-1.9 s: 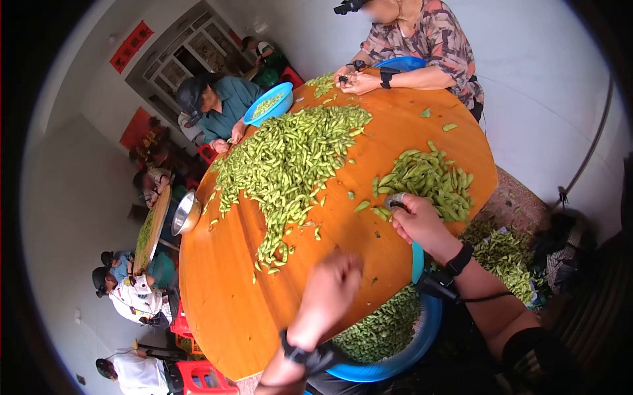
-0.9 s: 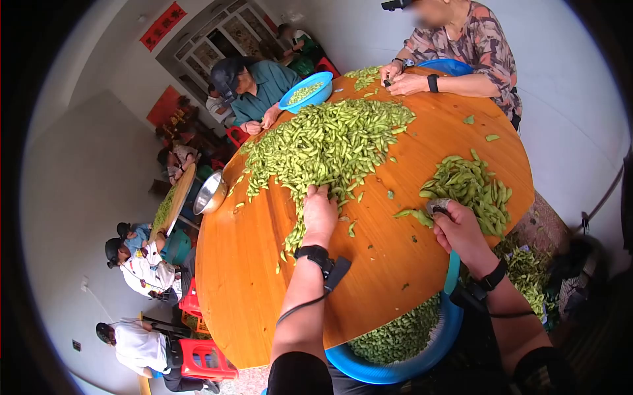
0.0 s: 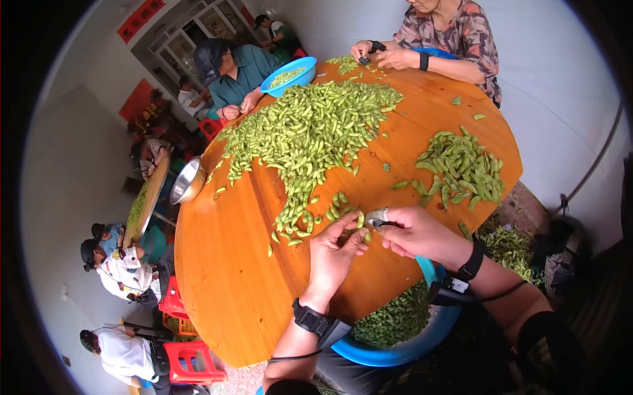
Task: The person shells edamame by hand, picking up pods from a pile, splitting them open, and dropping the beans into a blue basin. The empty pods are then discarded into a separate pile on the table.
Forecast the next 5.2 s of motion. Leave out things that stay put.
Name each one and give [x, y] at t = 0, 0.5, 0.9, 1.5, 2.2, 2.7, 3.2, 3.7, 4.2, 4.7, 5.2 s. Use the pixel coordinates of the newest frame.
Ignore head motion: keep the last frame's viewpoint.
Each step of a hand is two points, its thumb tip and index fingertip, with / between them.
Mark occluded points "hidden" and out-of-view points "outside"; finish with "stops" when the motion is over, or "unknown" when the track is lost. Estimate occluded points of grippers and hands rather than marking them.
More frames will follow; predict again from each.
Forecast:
small cutter with teal handle: [390, 226] [383, 230] [394, 238] [396, 238] [393, 247] [397, 248] [393, 246] [396, 245] [385, 246] [382, 234] [382, 231]
green edamame pod: [361, 222] [360, 228] [363, 227] [366, 224] [365, 230] [368, 236] [362, 232] stops
left hand: [364, 233]/[357, 213] [367, 236]/[363, 217] [366, 237]/[366, 220] [366, 235]/[367, 214] [367, 238]/[372, 218] [362, 231]/[374, 223] [362, 229]/[373, 220] [353, 229]/[368, 217] [352, 231]/[363, 224] [362, 233]/[368, 227] [347, 226]/[356, 216]
right hand: [383, 230]/[371, 228] [375, 236]/[363, 234] [378, 234]/[367, 231] [381, 235]/[376, 234] [379, 239]/[372, 237] [380, 240]/[378, 244] [380, 237]/[370, 235] [380, 235]/[369, 232] [375, 237]/[366, 236] [378, 238]/[367, 232] [372, 238]/[369, 234]

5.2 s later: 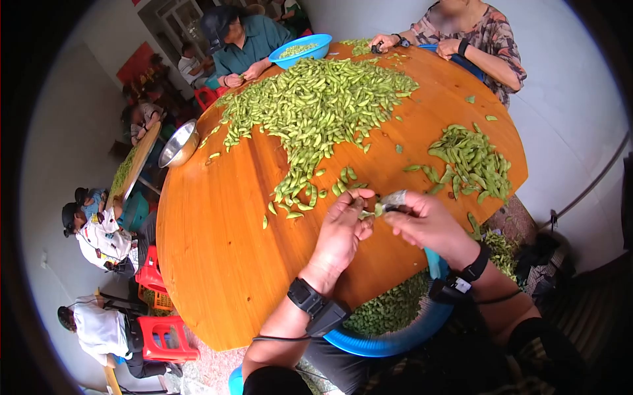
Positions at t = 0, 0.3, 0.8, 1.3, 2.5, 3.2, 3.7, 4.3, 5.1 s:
small cutter with teal handle: [399, 210] [391, 208] [395, 208] [434, 180] [431, 221] [414, 223] [429, 230] [407, 226] [409, 224]
green edamame pod: [374, 211] [369, 203] [373, 208] [412, 180] hidden hidden hidden hidden hidden
left hand: [360, 201]/[370, 192] [367, 200]/[377, 192] [378, 215]/[375, 212] [366, 214]/[376, 215] [395, 226]/[398, 213] [389, 228]/[389, 208] [392, 216]/[399, 203] [375, 210]/[380, 208] [385, 217]/[390, 206]
right hand: [388, 217]/[384, 212] [377, 215]/[388, 215] [391, 215]/[402, 209] [424, 187]/[423, 189] [423, 227]/[417, 232] [404, 229]/[397, 230] [417, 222]/[409, 226] [404, 231]/[405, 229] [398, 224]/[386, 214]

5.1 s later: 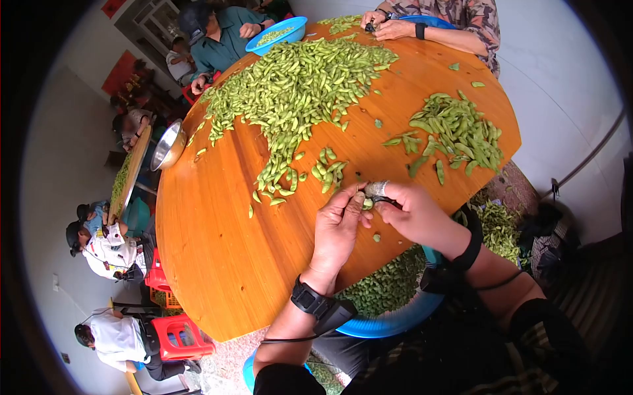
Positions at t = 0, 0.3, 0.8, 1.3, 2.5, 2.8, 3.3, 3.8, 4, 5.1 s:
small cutter with teal handle: [388, 201] [392, 198] [388, 203] [412, 182] [398, 191] [391, 193] [391, 197] [402, 190] [403, 189] [396, 183]
green edamame pod: [367, 203] [369, 199] [363, 203] [387, 180] hidden hidden hidden hidden hidden hidden
green edamame pod: hidden hidden hidden hidden [359, 180] [364, 186] [368, 193] [376, 195] [380, 194] [378, 179]
left hand: [362, 196]/[368, 184] [363, 196]/[372, 182] [350, 204]/[365, 188] [353, 203]/[362, 193] [363, 180]/[366, 167] [370, 193]/[368, 170] [370, 199]/[371, 178] [377, 197]/[382, 183] [374, 192]/[377, 181] [372, 186]/[369, 175]
right hand: [376, 202]/[362, 194] [384, 208]/[368, 196] [380, 213]/[369, 203] [404, 189]/[394, 180] [392, 197]/[391, 195] [385, 199]/[384, 203] [384, 203]/[378, 206] [396, 199]/[387, 198] [397, 202]/[385, 199] [379, 191]/[390, 199]

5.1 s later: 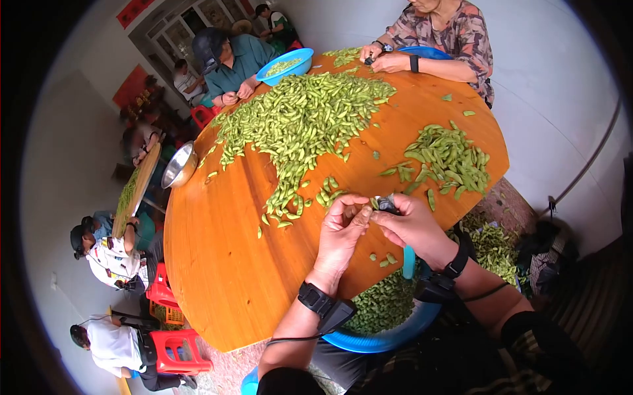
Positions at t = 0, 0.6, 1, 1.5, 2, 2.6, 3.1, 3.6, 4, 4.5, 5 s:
small cutter with teal handle: [389, 207] [425, 197] [428, 203] [383, 207] [367, 213] [374, 207] [371, 215] [374, 209] [407, 189] [405, 206] [369, 218]
green edamame pod: [373, 204] [409, 196] hidden hidden hidden hidden hidden hidden hidden hidden hidden
green edamame pod: hidden hidden hidden [349, 207] [348, 210] [353, 211] [349, 220] [352, 212] [394, 195] hidden hidden
left hand: [368, 210]/[366, 201] [372, 250]/[368, 241] [332, 208]/[328, 207] [348, 211]/[349, 207] [353, 219]/[352, 201] [347, 212]/[353, 201] [341, 218]/[348, 212] [349, 214]/[353, 209] [345, 237]/[354, 230] [342, 227]/[337, 220] [340, 212]/[343, 206]
right hand: [374, 214]/[383, 221] [416, 203]/[425, 204] [429, 209]/[428, 208] [378, 212]/[368, 213] [363, 220]/[360, 226] [370, 213]/[363, 217] [365, 220]/[356, 219] [366, 216]/[358, 214] [404, 193]/[395, 193] [402, 210]/[397, 210] [365, 223]/[361, 222]

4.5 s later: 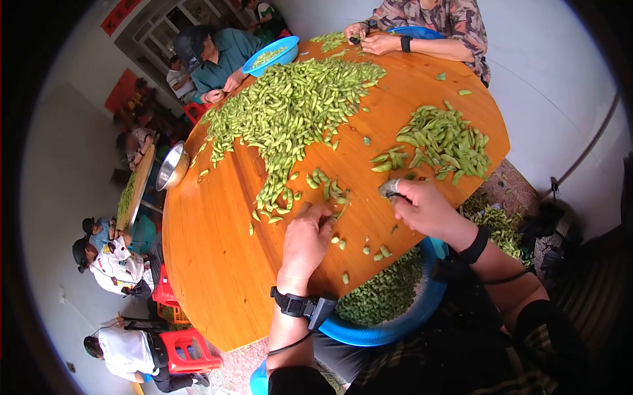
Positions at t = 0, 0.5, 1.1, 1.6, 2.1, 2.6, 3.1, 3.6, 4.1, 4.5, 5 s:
small cutter with teal handle: [397, 197] [358, 211] [352, 211] [354, 214] [363, 206] [363, 208] [391, 175] [375, 207] [397, 187] stops
green edamame pod: hidden [337, 206] [333, 206] [335, 210] [341, 208] [342, 213] [374, 172] hidden hidden hidden hidden
small bunch of shelled green beans: [374, 252] [374, 252] [374, 252] [374, 252] [374, 252] [374, 252] [374, 252] [374, 252] [374, 252] [374, 252] [388, 260]
left hand: [332, 221]/[327, 213] [327, 206]/[331, 199] [339, 215]/[334, 192] [340, 218]/[336, 198] [342, 215]/[346, 196] [334, 207]/[344, 193] [333, 224]/[336, 191] [329, 224]/[332, 189] [334, 220]/[340, 191] [341, 216]/[344, 220] [389, 265]/[389, 251]
right hand: [393, 201]/[389, 200] [354, 217]/[350, 216] [349, 216]/[349, 223] [351, 218]/[346, 217] [357, 212]/[344, 214] [352, 213]/[339, 205] [386, 180]/[376, 175] [381, 216]/[383, 206] [394, 194]/[397, 187] stops

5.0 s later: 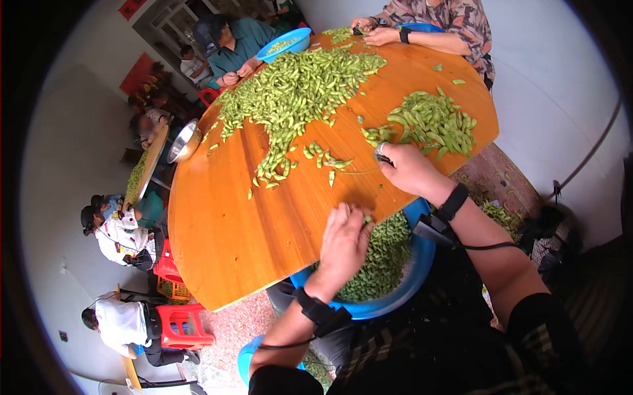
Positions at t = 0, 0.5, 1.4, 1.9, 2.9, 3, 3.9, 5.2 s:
small cutter with teal handle: [384, 159] [388, 157] [357, 161] [354, 170] [370, 169] [371, 167] [373, 167] [359, 163]
green edamame pod: hidden hidden [333, 160] [340, 167] [350, 173] [351, 170] [357, 172] hidden
left hand: [368, 227]/[368, 212] [340, 165]/[341, 159] [336, 165]/[334, 149] [344, 176]/[340, 156] [344, 172]/[347, 171] [345, 174]/[350, 172] [355, 176]/[360, 175] [344, 172]/[344, 164]
right hand: [380, 164]/[384, 160] [386, 159]/[387, 158] [349, 166]/[346, 167] [349, 176]/[346, 180] [361, 173]/[353, 169] [362, 172]/[354, 169] [362, 176]/[369, 180] [355, 169]/[350, 173]

